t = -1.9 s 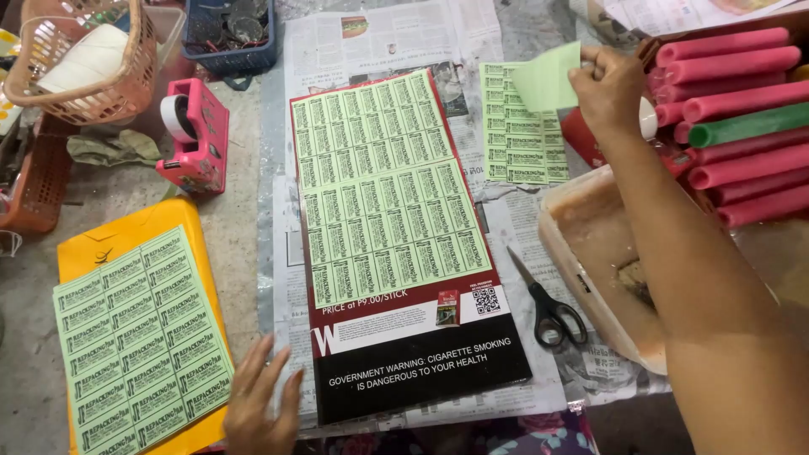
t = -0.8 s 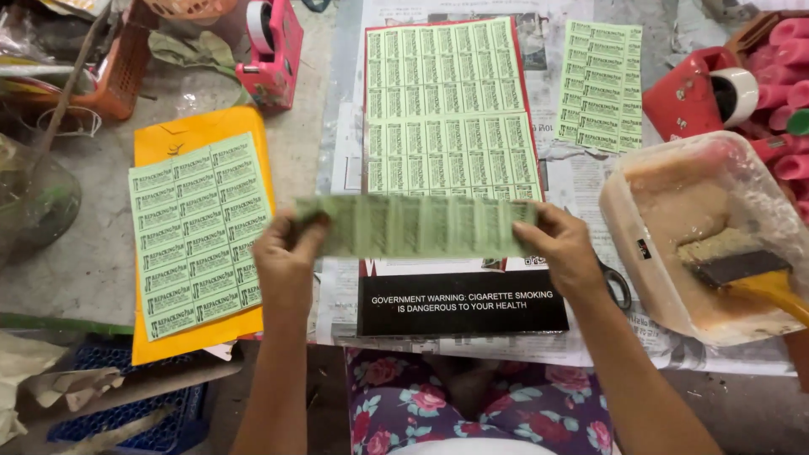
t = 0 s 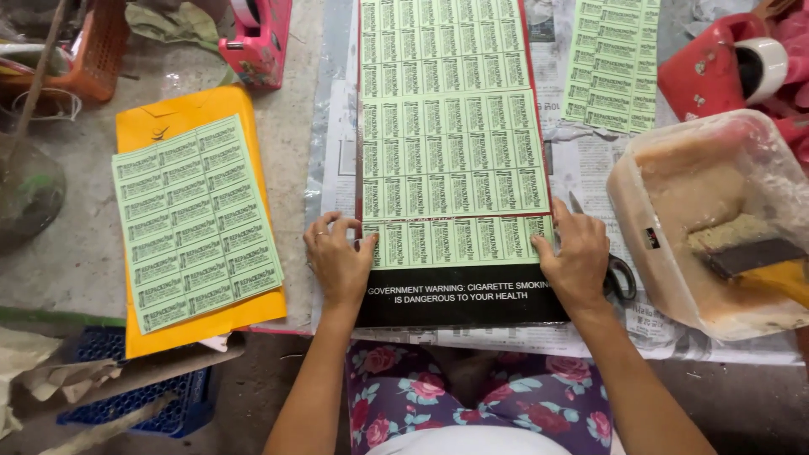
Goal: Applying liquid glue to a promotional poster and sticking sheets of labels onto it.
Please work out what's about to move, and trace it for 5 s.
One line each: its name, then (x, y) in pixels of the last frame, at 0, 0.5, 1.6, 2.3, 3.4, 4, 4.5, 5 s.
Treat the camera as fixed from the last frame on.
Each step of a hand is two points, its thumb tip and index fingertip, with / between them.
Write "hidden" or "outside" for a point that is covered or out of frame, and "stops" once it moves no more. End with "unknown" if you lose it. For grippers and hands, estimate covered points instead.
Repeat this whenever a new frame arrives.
green label strip: hidden hidden hidden hidden (640, 51) (626, 48) (439, 119) (421, 252)
left hand: (375, 240)/(357, 229) (393, 259)/(391, 248) (395, 258)/(392, 247) (405, 256)/(398, 246) (338, 329)/(333, 312) (387, 284)/(379, 258) (406, 115)/(412, 77) (344, 257)/(333, 242)
right hand: (533, 242)/(553, 203) (521, 253)/(515, 233) (520, 253)/(520, 232) (445, 257)/(439, 246) (609, 131)/(618, 126) (635, 48)/(628, 55) (521, 159)/(547, 126) (527, 255)/(536, 230)

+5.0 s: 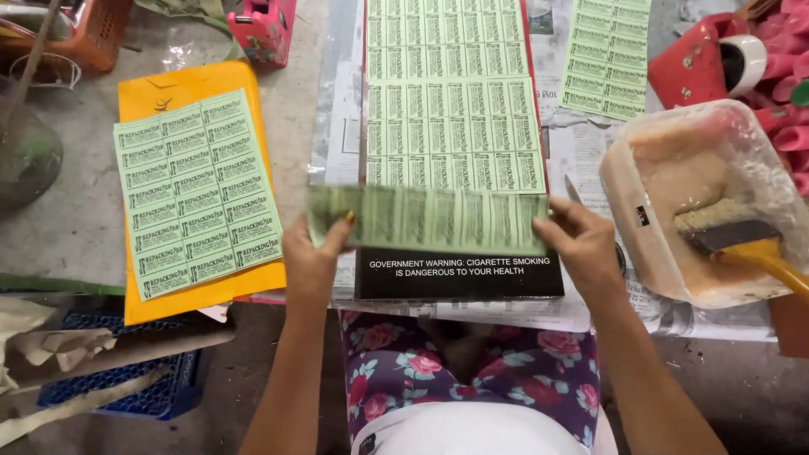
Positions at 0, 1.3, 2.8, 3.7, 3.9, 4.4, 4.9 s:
green label strip: (430, 219) (461, 264) (462, 263) (466, 267) (467, 267) stops
left hand: (357, 219)/(345, 207) (395, 286)/(398, 272) (405, 280)/(406, 272) (359, 312)/(359, 291) (355, 311)/(356, 290) (353, 280)/(358, 271) (363, 270)/(362, 259)
right hand: (530, 224)/(538, 202) (527, 278)/(520, 260) (436, 274)/(431, 267) (403, 297)/(396, 277) (402, 297)/(395, 277) (402, 294)/(397, 271) (416, 281)/(407, 259)

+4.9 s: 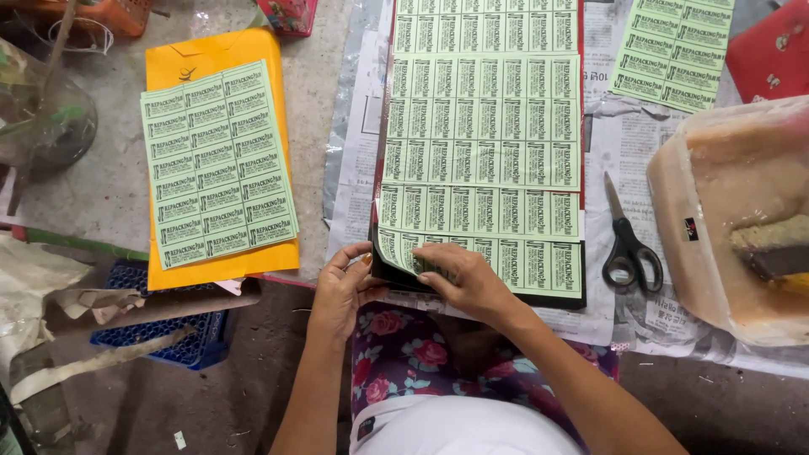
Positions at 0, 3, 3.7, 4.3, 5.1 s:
paintbrush with yellow handle: (784, 262) outside outside outside outside
left hand: (369, 259)/(370, 246) (315, 286)/(268, 253) (390, 252)/(370, 207) (392, 262)/(373, 215) (395, 260)/(376, 215)
right hand: (420, 276)/(413, 252) outside outside outside outside

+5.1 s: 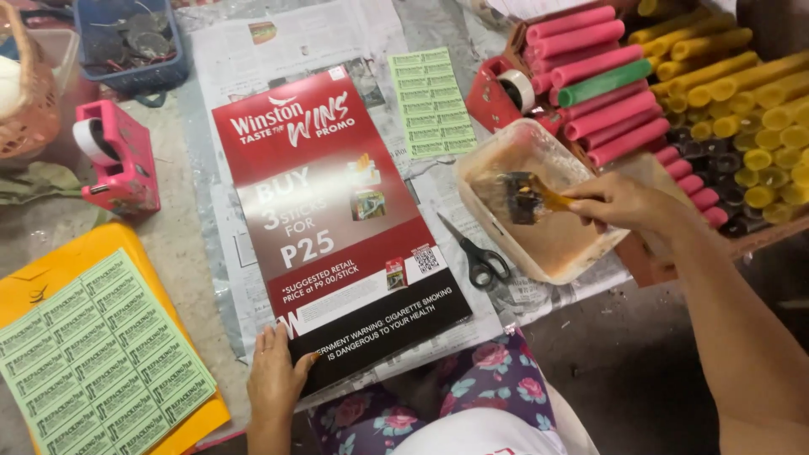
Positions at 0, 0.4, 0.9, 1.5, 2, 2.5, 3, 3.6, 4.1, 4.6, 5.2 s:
paintbrush with yellow handle: (544, 198) (491, 119) (273, 127) (253, 133) (235, 120) (280, 209) (313, 99) (382, 213) (325, 225) (297, 173) (283, 215)
left hand: (314, 355)/(280, 325) (320, 354)/(283, 323) (324, 324)/(288, 298) (320, 327)/(273, 303) (331, 330)/(277, 304) (317, 322)/(275, 301) (318, 328)/(282, 307) (309, 324)/(278, 302) (307, 325)/(280, 304) (328, 341)/(296, 317) (335, 373)/(302, 350)
right hand: (577, 212)/(562, 198) (536, 134)/(523, 144) (296, 131)/(299, 133) (275, 144)/(283, 149) (258, 132)/(264, 138) (300, 202)/(296, 219) (328, 111)/(333, 109) (431, 220)/(401, 217) (360, 232)/(337, 218) (308, 181)/(315, 188) (297, 217)/(321, 232)

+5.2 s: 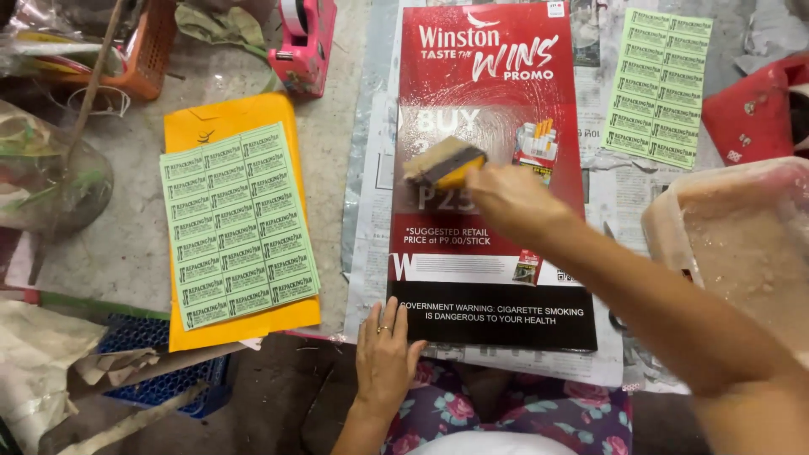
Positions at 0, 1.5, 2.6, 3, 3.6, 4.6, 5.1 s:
paintbrush with yellow handle: (458, 169) (521, 314) (462, 307) (568, 311) (609, 152) hidden hidden
left hand: (424, 341)/(404, 304) (402, 342)/(396, 327) (396, 339)/(392, 338) (390, 341)/(396, 333) (392, 342)/(396, 334) (344, 327)/(347, 323) (319, 295)/(297, 280)
right hand: (474, 178)/(486, 204) (558, 346)/(548, 321) (492, 323)/(487, 315) (604, 325)/(597, 319) (639, 172)/(664, 179) unknown

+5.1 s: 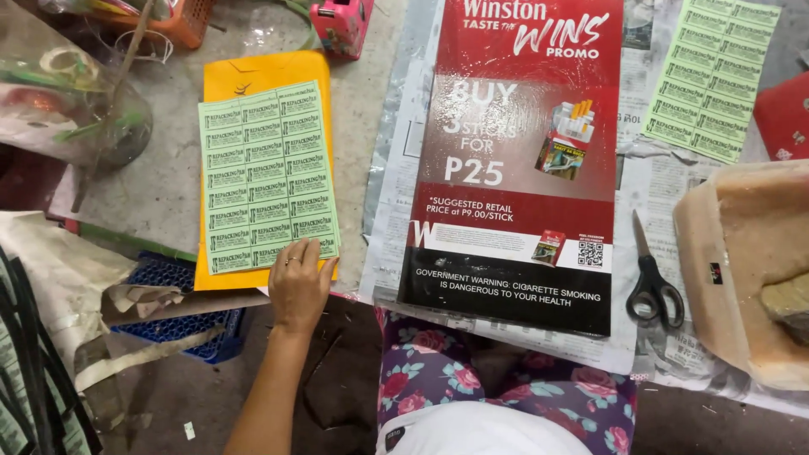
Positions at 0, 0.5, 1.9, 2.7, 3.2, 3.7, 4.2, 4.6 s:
large green label sheet: (268, 177) (262, 177) (539, 18) (531, 21) (529, 28) (527, 29) (531, 27) (535, 27)
left hand: (337, 259)/(317, 242) (298, 253)/(301, 246) (450, 41)/(455, 26) (466, 37)/(458, 29) (501, 32)/(484, 3) (492, 43)/(482, 3) (447, 78)/(458, 21) (428, 103)/(431, 66)

